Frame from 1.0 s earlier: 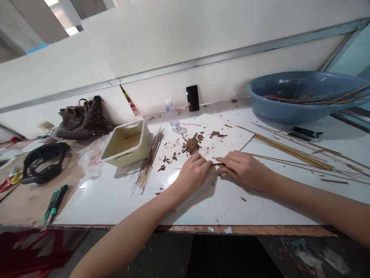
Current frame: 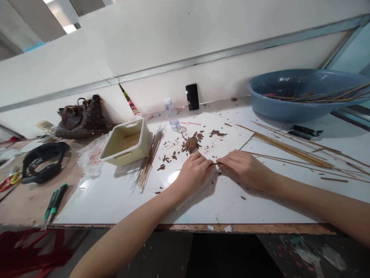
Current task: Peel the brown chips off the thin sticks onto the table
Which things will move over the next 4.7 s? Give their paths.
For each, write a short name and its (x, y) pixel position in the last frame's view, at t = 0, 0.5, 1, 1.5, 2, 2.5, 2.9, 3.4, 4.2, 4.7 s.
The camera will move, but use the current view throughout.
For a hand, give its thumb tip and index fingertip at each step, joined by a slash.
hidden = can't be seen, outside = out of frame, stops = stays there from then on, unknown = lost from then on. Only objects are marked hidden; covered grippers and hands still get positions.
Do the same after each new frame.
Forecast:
left hand: (215, 166)/(213, 168) (213, 164)/(213, 167) (214, 165)/(214, 166) (214, 165)/(214, 167) (212, 162)/(211, 165) (210, 161)/(211, 163) (209, 160)/(210, 162) (208, 160)/(209, 163) (212, 163)/(213, 164) (212, 164)/(212, 163)

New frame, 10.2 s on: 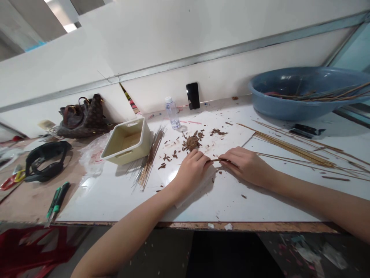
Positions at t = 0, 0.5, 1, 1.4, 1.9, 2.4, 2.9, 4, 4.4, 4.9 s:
left hand: (211, 162)/(210, 164) (212, 162)/(211, 165) (213, 163)/(213, 163) (209, 165)/(214, 165) (215, 166)/(217, 163) (214, 167)/(219, 163) (218, 168)/(218, 163) (213, 166)/(215, 163) (217, 167)/(215, 164) (214, 164)/(215, 163)

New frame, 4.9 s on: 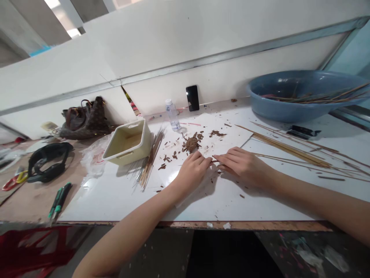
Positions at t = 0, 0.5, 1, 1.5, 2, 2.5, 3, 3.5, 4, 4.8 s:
thin stick with brown coating: (214, 161) (215, 162) (215, 161) (214, 162) (214, 162) (211, 160) (198, 174) (194, 178) stops
left hand: (213, 165)/(213, 163) (211, 165)/(213, 165) (214, 166)/(214, 163) (213, 166)/(213, 164) (214, 167)/(214, 166) (210, 163)/(209, 158) (179, 179)/(183, 166) (193, 191)/(190, 175) (196, 195)/(190, 176) (193, 192)/(187, 174)
right hand: (222, 168)/(212, 161) (224, 167)/(216, 164) (221, 167)/(211, 161) (221, 168)/(211, 162) (222, 168)/(213, 166) (219, 165)/(212, 160) (211, 173)/(204, 172) (201, 188)/(194, 174) (199, 199)/(194, 174) (197, 190)/(192, 171)

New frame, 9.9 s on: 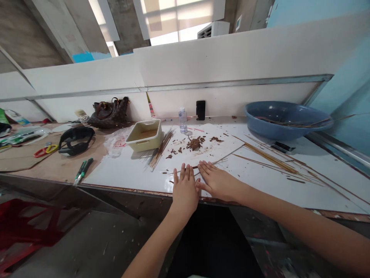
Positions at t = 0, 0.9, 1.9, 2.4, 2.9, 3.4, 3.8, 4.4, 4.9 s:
left hand: (197, 179)/(192, 166) (194, 173)/(191, 162) (198, 172)/(195, 160) (195, 167)/(194, 157) (196, 170)/(194, 159) (197, 172)/(191, 163) (193, 174)/(190, 163) (189, 175)/(189, 163) (189, 177)/(189, 167)
right hand: (196, 184)/(196, 166) (195, 182)/(196, 164) (192, 174)/(193, 162) (191, 172)/(193, 159) (192, 176)/(192, 161) (192, 179)/(194, 164) (194, 182)/(195, 163) (195, 182)/(195, 163) (197, 185)/(197, 164)

